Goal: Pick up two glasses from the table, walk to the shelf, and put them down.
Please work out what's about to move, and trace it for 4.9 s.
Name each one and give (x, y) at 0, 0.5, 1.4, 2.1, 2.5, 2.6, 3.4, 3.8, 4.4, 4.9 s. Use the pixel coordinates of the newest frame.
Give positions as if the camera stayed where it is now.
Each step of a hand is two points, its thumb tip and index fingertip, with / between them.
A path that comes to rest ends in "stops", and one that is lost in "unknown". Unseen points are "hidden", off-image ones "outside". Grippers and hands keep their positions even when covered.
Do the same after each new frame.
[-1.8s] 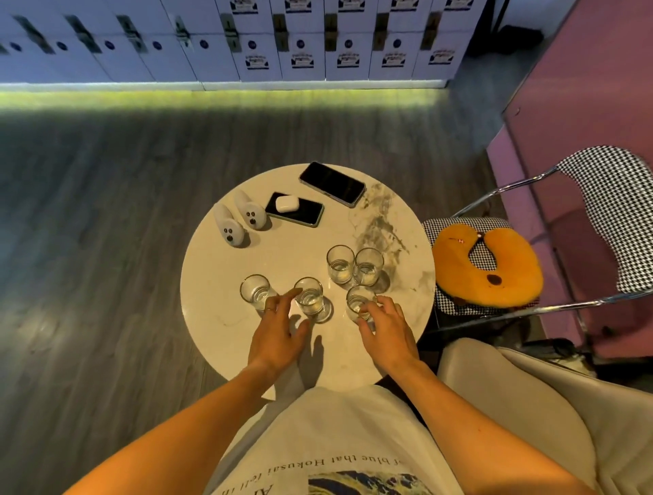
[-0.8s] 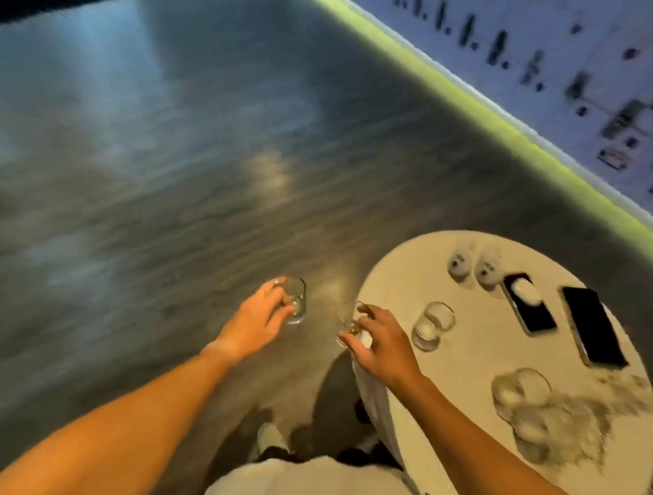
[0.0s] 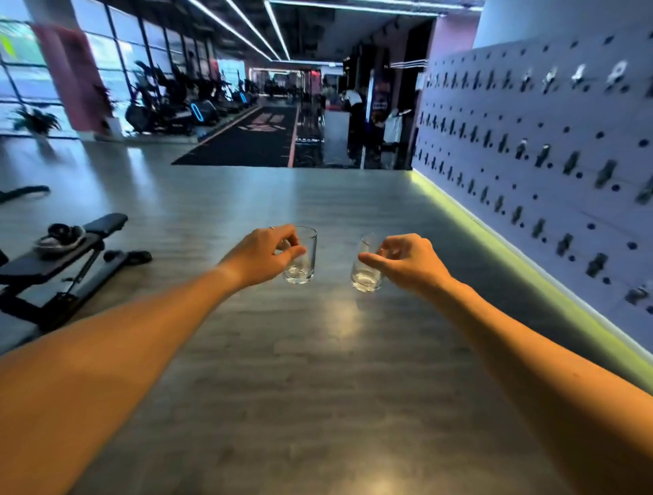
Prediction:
clear drinking glass: (300, 255) (252, 181) (0, 164) outside outside outside hidden hidden hidden hidden
clear drinking glass: (369, 264) (294, 184) (56, 157) outside outside outside hidden hidden hidden hidden
left hand: (303, 252)/(297, 254) (249, 175)/(243, 179) (1, 159)/outside outside outside outside unknown
right hand: (361, 258)/(382, 270) (282, 179)/(296, 185) (43, 157)/(60, 159) outside outside outside unknown

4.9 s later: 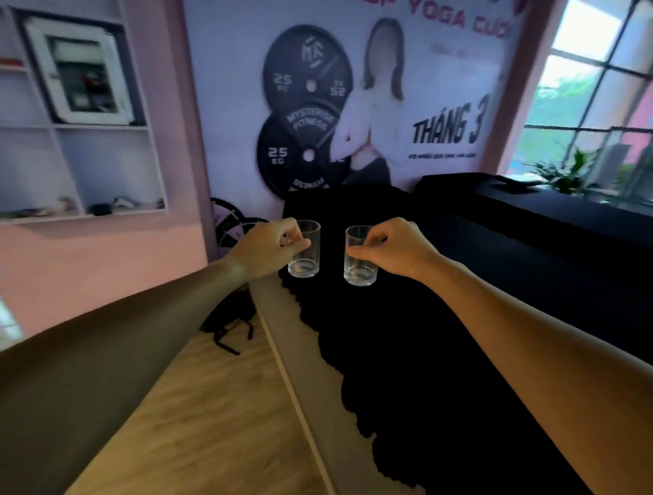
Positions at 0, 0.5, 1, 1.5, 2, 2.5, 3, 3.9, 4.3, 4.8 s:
clear drinking glass: (304, 249) (202, 191) (160, 162) (110, 151) (46, 140) (1, 118) outside outside stops
clear drinking glass: (360, 255) (241, 187) (192, 157) (137, 147) (78, 137) (30, 118) outside outside outside outside
left hand: (304, 240)/(294, 247) (203, 187)/(197, 189) (160, 156)/(153, 159) (109, 148)/(103, 150) (47, 137)/(41, 137) outside outside outside outside outside
right hand: (343, 247)/(356, 253) (231, 184)/(243, 188) (182, 153)/(192, 156) (129, 144)/(137, 147) (70, 134)/(80, 137) (21, 114)/(30, 118) outside outside outside outside

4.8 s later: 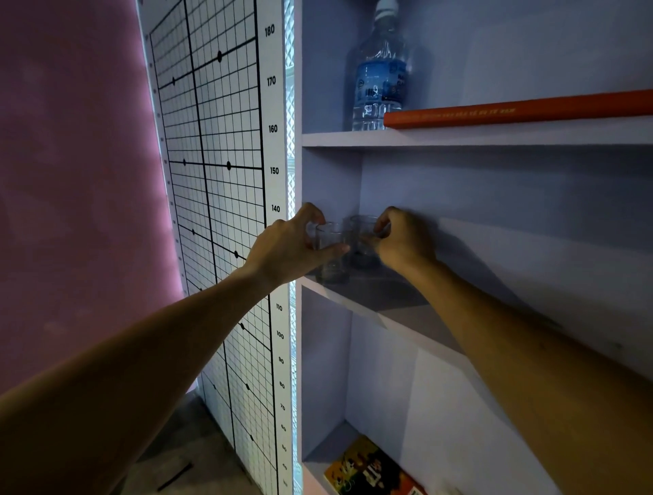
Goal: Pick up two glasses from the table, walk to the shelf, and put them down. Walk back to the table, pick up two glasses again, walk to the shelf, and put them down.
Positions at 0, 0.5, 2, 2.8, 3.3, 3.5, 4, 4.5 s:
left hand: (344, 245)/(319, 219) (341, 241)/(321, 220) outside unknown
right hand: (366, 238)/(375, 231) (368, 257)/(361, 246) (198, 467)/(209, 463) outside outside outside outside outside

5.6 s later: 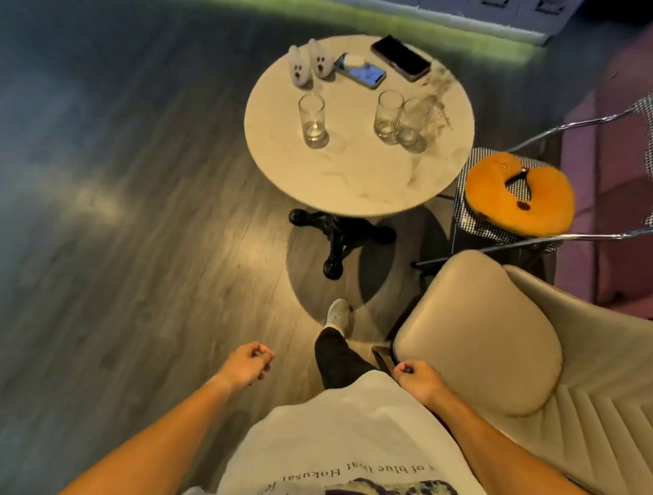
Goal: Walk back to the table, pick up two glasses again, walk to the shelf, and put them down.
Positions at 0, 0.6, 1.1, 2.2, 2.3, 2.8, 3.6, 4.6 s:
clear drinking glass: (312, 118) (312, 118) (312, 118) (273, 35) outside outside hidden hidden
clear drinking glass: (388, 114) (388, 114) (388, 112) (345, 39) outside outside outside hidden
left hand: (271, 347)/(271, 355) (300, 153)/(300, 157) (291, 120)/(290, 118) (271, 18)/(264, 32) outside outside unknown
right hand: (395, 369)/(391, 375) (387, 160)/(387, 157) (376, 119)/(381, 106) (339, 19)/(345, 23) outside outside unknown

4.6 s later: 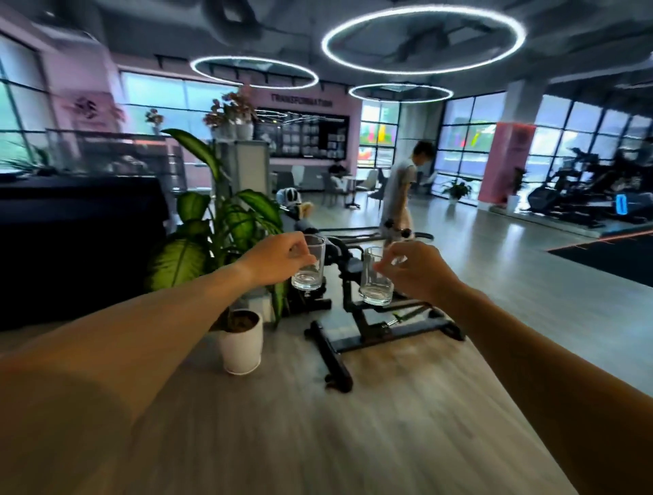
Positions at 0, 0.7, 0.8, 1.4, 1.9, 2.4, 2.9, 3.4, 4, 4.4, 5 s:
clear drinking glass: (308, 263) (199, 200) (189, 198) (103, 190) (93, 179) (82, 176) (32, 167) outside outside outside outside
clear drinking glass: (377, 276) (246, 197) (235, 196) (141, 185) (122, 178) (109, 175) (58, 166) outside outside outside outside
left hand: (313, 255)/(304, 257) (203, 197)/(196, 199) (190, 193)/(184, 196) (105, 186)/(100, 188) (95, 177)/(91, 179) (83, 174)/(80, 176) (34, 166)/(31, 167) outside outside outside outside
right hand: (368, 261)/(375, 266) (243, 190)/(245, 194) (228, 188)/(231, 192) (136, 179)/(140, 182) (118, 174)/(122, 176) (105, 172)/(107, 174) (55, 163)/(57, 165) outside outside outside outside

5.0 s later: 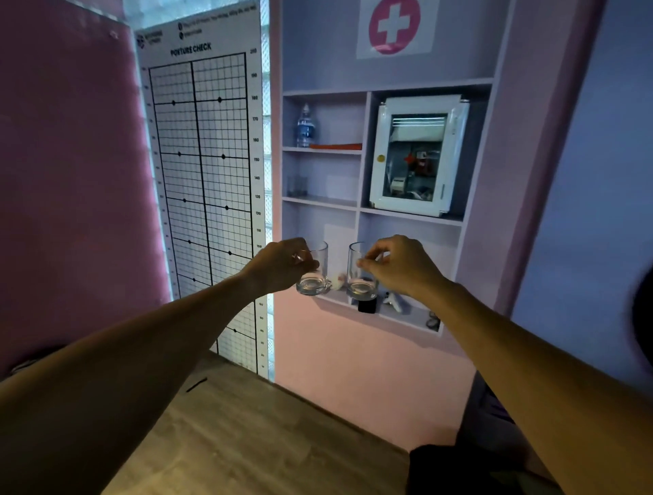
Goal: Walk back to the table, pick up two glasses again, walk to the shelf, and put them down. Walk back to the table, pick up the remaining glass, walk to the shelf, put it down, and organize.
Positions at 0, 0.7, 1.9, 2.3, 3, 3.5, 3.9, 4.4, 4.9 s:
clear drinking glass: (312, 268) (299, 207) (300, 184) (301, 185) (304, 187) (304, 188) (303, 188) (304, 187) hidden
clear drinking glass: (362, 270) (324, 209) (317, 184) stops
left hand: (316, 262)/(309, 261) (302, 204)/(298, 205) (301, 183)/(298, 183) (301, 185)/(299, 184) (306, 185)/(302, 180) (306, 187)/(301, 175) (306, 189)/(295, 176) (307, 189)/(296, 180) (279, 200)/(274, 205)
right hand: (357, 259)/(362, 263) (321, 204)/(325, 206) (316, 181)/(318, 182) (313, 183)/(315, 185) (313, 182)/(317, 178) (312, 181)/(317, 175) (308, 177)/(311, 181) (308, 179)/(313, 181) (286, 197)/(292, 196)

